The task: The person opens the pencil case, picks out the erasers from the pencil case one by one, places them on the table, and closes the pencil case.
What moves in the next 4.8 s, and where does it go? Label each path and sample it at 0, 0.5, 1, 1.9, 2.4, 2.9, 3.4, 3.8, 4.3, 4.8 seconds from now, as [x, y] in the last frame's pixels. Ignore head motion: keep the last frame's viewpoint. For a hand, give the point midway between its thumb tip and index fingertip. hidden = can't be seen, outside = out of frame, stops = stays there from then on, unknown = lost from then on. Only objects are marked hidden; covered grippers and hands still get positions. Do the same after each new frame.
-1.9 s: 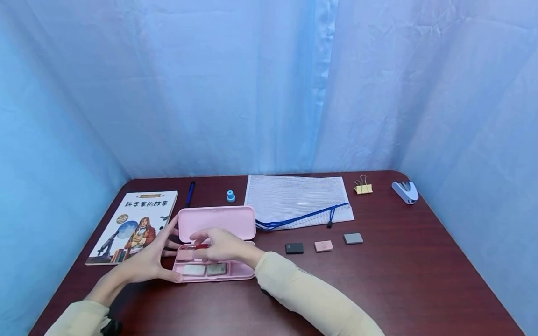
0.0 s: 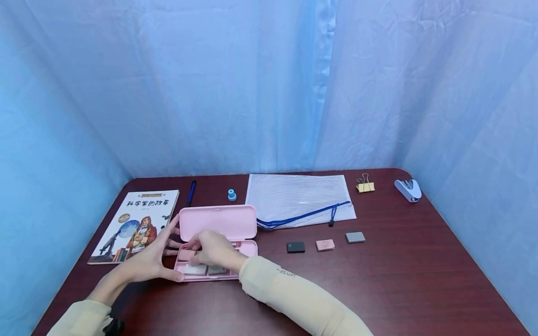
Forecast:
pink eraser: [188, 255] [188, 255] [187, 255] [196, 251] [206, 241] [237, 233] [281, 251] [301, 266] [304, 273] [304, 273]
right hand: [194, 254] [195, 255] [194, 254] [203, 249] [213, 238] [242, 231] [286, 245] [306, 260] [309, 265] [310, 265]

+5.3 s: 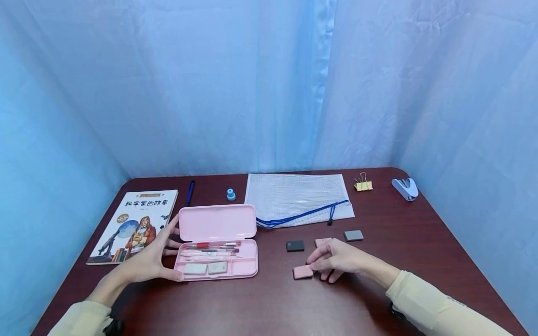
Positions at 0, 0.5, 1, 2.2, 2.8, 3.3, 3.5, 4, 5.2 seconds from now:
right hand: [312, 264] [314, 264] [312, 258] [247, 233] [225, 256] [225, 264] stops

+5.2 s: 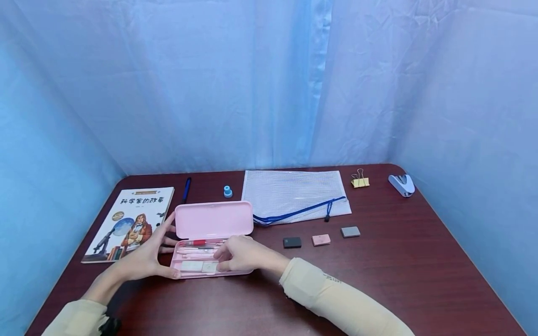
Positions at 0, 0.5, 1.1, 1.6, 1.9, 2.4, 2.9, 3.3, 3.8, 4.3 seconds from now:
pale gray-green eraser: [211, 267] [211, 267] [210, 267] [210, 267] [210, 267] [210, 268] [210, 267] [213, 266] [233, 253] [263, 240]
right hand: [222, 263] [221, 263] [219, 267] [220, 271] [220, 269] [220, 271] [220, 268] [224, 263] [240, 251] [271, 237]

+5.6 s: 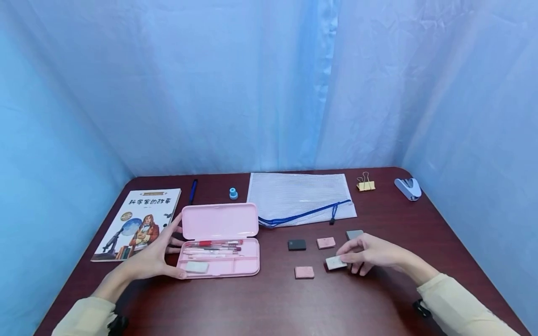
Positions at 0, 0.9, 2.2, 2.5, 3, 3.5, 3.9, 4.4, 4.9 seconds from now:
right hand: [341, 257] [345, 254] [259, 223] [226, 239] [208, 259] [208, 264] stops

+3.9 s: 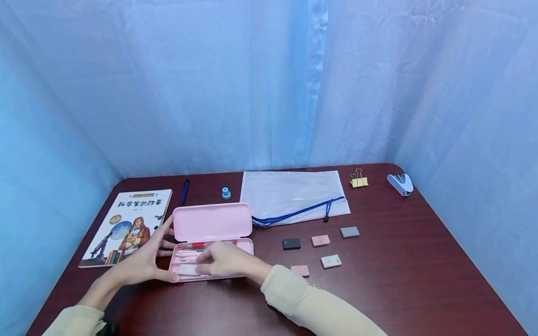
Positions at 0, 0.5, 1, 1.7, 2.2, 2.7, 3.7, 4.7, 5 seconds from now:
white eraser: [190, 270] [189, 271] [188, 271] [186, 272] [185, 272] [185, 272] [186, 271] [280, 234] [324, 236]
right hand: [202, 266] [201, 267] [199, 267] [195, 272] [196, 275] [195, 276] [197, 270] [290, 229] [334, 232]

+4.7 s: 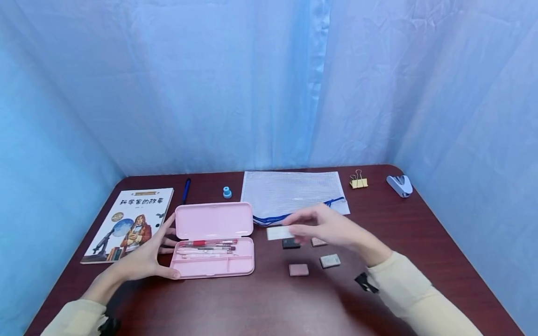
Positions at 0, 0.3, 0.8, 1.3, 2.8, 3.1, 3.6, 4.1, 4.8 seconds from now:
white eraser: [280, 232] [324, 235] [354, 250] [357, 253] stops
left hand: [185, 238] [185, 238] [185, 239] [186, 239] [183, 228] [183, 224] [182, 222] [181, 223] [173, 222]
right hand: [290, 228] [334, 232] [363, 245] [364, 244] [347, 193] [309, 190] [264, 218] [256, 222] [256, 219]

